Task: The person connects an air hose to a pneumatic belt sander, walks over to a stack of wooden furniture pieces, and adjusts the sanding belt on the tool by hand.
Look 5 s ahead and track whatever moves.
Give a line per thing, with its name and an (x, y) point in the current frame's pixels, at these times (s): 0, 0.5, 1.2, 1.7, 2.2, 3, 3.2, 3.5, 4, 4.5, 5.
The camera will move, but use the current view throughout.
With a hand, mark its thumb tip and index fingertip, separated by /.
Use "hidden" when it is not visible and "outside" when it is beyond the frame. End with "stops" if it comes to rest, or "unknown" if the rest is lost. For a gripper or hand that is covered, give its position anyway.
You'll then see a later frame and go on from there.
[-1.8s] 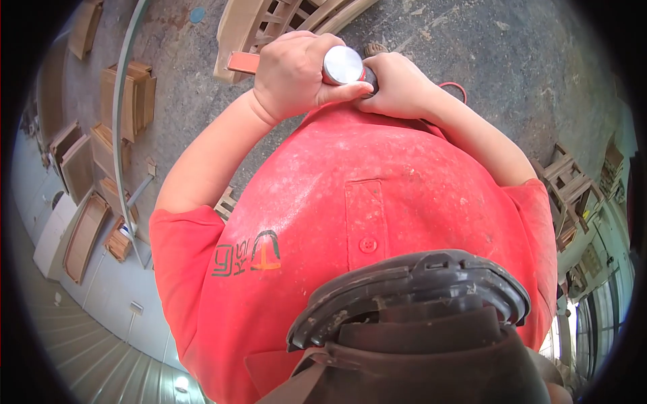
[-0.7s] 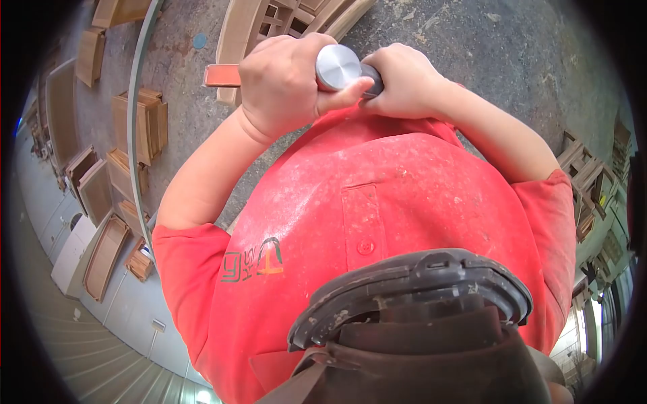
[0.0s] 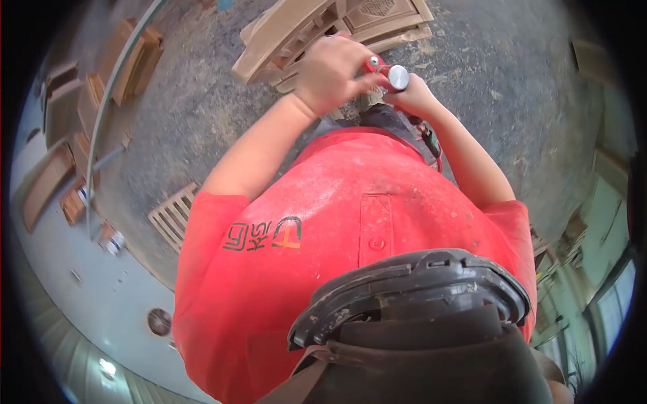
red pneumatic belt sander: (389, 76) (344, 32) (347, 35) (349, 35) (381, 45) (486, 93) (483, 111) (480, 104) (418, 80) (386, 72) (364, 91)
red air hose with green coupler: (439, 162) (408, 126) (400, 127) (401, 129) (422, 134) (461, 191) (457, 187) (460, 184) (468, 191) (462, 186) (454, 197)
left hand: (375, 78)/(365, 57) (266, 44)/(251, 52) (262, 43)/(251, 55) (262, 45)/(250, 53) (260, 41)/(250, 52) (288, 37)/(262, 19) (294, 41)/(263, 19) (348, 47)/(336, 21) (406, 90)/(413, 69) (378, 84)/(384, 58) (358, 107)/(362, 82)
right hand: (382, 99)/(387, 94) (345, 46)/(357, 32) (350, 49)/(358, 38) (350, 46)/(357, 35) (381, 61)/(377, 59) (476, 91)/(475, 89) (477, 91)/(475, 87) (471, 81)/(470, 75) (412, 109)/(415, 100) (436, 142)/(430, 122) (417, 147)/(418, 135)

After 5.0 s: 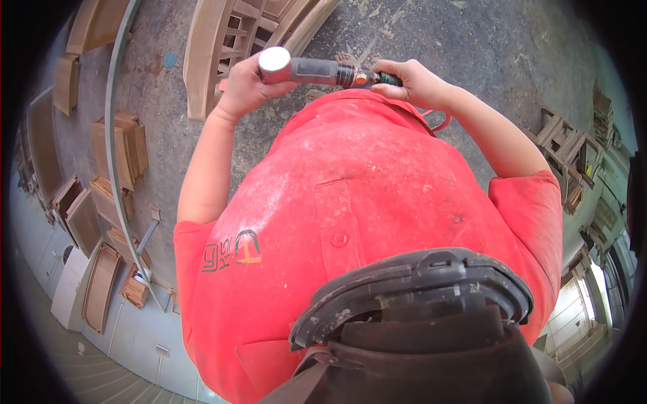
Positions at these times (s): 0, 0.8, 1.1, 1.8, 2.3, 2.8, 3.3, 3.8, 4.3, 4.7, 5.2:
red pneumatic belt sander: (291, 69) (254, 82) (241, 86) (206, 84) (200, 100) (223, 90) (221, 86) (219, 81) (229, 86) (233, 90) (243, 88)
red air hose with green coupler: (446, 121) (423, 101) (423, 101) outside (416, 49) (416, 95) (405, 88) (401, 84) (392, 83) (395, 93) (409, 93)
left hand: (294, 86)/(285, 62) (260, 98)/(261, 77) (236, 104)/(251, 70) (222, 92)/(214, 66) (234, 105)/(205, 97) (261, 101)/(246, 81) (261, 101)/(234, 80) (256, 94)/(228, 76) (262, 102)/(229, 79) (266, 107)/(227, 81) (273, 108)/(236, 82)
right hand: (375, 90)/(374, 77) (379, 71)/(378, 54) (392, 66)/(389, 47) unknown

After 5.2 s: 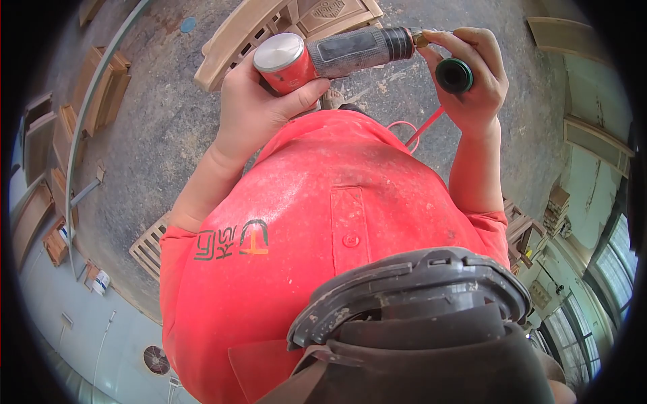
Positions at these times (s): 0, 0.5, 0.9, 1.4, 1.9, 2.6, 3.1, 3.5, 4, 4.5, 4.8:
red pneumatic belt sander: (311, 61) (312, 58) (305, 53) (263, 62) (268, 71) (245, 98) (272, 115) (260, 124) (257, 117) (284, 54) (275, 44)
red air hose with green coupler: (430, 121) (430, 120) (424, 114) (457, 138) (454, 145) (455, 157) (404, 120) (402, 117) (398, 112) (454, 157) (459, 164)
left hand: (325, 88)/(302, 55) (326, 86)/(303, 50) (320, 79)/(297, 48) (281, 84)/(259, 54) (282, 93)/(264, 62) (278, 117)/(279, 87) (266, 139)/(266, 108) (268, 146)/(255, 121) (262, 140)/(254, 113) (277, 77)/(277, 49) (275, 66)/(272, 43)
right hand: (424, 50)/(430, 33) (419, 49)/(426, 31) (416, 41)/(423, 27) (432, 53)/(451, 41) (428, 66)/(432, 48) (430, 119)/(421, 97) (421, 137)/(418, 112) (424, 140)/(411, 117) (410, 132)/(412, 110) (411, 102)/(410, 86) (430, 103)/(428, 76)

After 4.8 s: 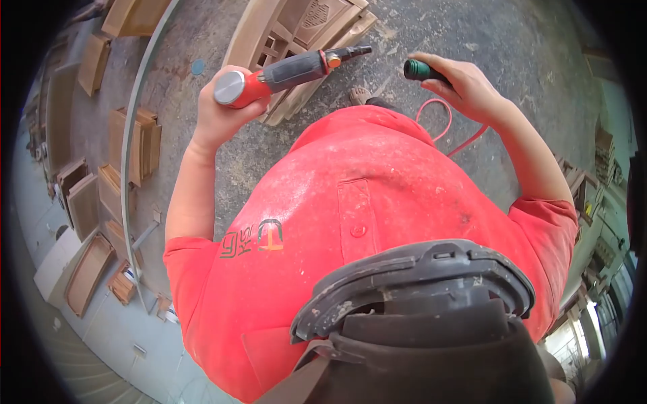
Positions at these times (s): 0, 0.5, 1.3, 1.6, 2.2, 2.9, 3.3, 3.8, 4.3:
red pneumatic belt sander: (261, 83) (272, 90) (297, 106) (284, 114) (279, 125) (267, 139) (269, 132) (301, 87) (344, 84)
red air hose with green coupler: (472, 138) (474, 143) (465, 143) (462, 146) (450, 151) (404, 124) (403, 122) (456, 126) (440, 124)
left hand: (269, 101)/(258, 82) (279, 108)/(269, 88) (300, 122)/(292, 100) (291, 132)/(282, 110) (280, 141)/(271, 118) (271, 159)/(260, 127) (278, 151)/(267, 120) (297, 101)/(288, 81) (337, 89)/(339, 70)
right hand: (425, 85)/(413, 58) (435, 90)/(432, 61) (413, 96)/(412, 71) (410, 97)/(411, 82) (415, 115)/(397, 97) (422, 144)/(415, 109) (425, 146)/(414, 112) (395, 100)/(394, 75) (360, 105)/(347, 85)

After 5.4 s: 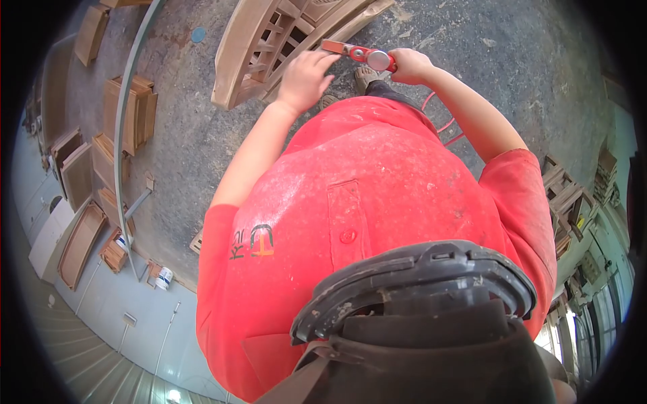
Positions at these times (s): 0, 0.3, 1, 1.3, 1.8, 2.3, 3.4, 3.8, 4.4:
red pneumatic belt sander: (372, 59) (368, 69) (369, 73) (364, 68) (357, 56) (366, 59) (372, 63) (374, 61) (376, 66)
red air hose with green coupler: (452, 139) (447, 137) (450, 143) (460, 148) (463, 132) (452, 152) (454, 157) (455, 158) (459, 153)
left hand: (332, 77)/(335, 56) (356, 78)/(366, 55) (363, 82)/(369, 62) (364, 81)/(365, 58) (352, 67)/(346, 42) (365, 71)/(353, 44) (372, 76)/(359, 50) unknown
right hand: (396, 74)/(392, 67) (386, 81)/(382, 73) (387, 86)/(383, 78) (384, 93)/(375, 80) (427, 82)/(425, 61) (417, 81)/(423, 75) (424, 84)/(427, 78) (425, 83)/(429, 78) (412, 89)/(417, 63)

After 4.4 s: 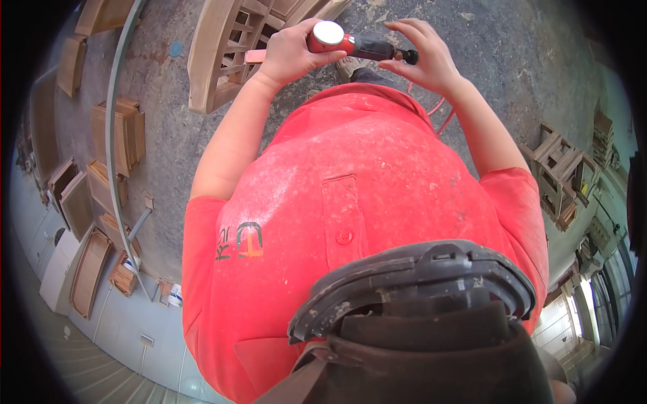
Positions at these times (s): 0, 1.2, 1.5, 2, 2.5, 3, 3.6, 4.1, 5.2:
red pneumatic belt sander: (344, 42) (340, 47) (331, 52) (317, 40) (319, 38) (320, 34) (322, 37) (324, 43) (329, 41)
red air hose with green coupler: (447, 120) (444, 114) (443, 116) (455, 108) (458, 145) (464, 150) (468, 148) (479, 117) (482, 120)
left hand: (341, 55)/(329, 29) (260, 86)/(247, 73) (298, 74)/(284, 51) (319, 56)/(305, 34) (315, 46)/(297, 33) (308, 43)/(287, 29) (308, 48)/(288, 33) (315, 57)/(297, 36) (319, 56)/(299, 36)
right hand: (385, 60)/(385, 33) (368, 57)/(359, 50) (361, 65)/(350, 54) (398, 66)/(385, 29) (408, 70)/(411, 54) (419, 79)/(420, 59) (419, 77)/(419, 57) (409, 73)/(416, 57) (413, 73)/(424, 60)

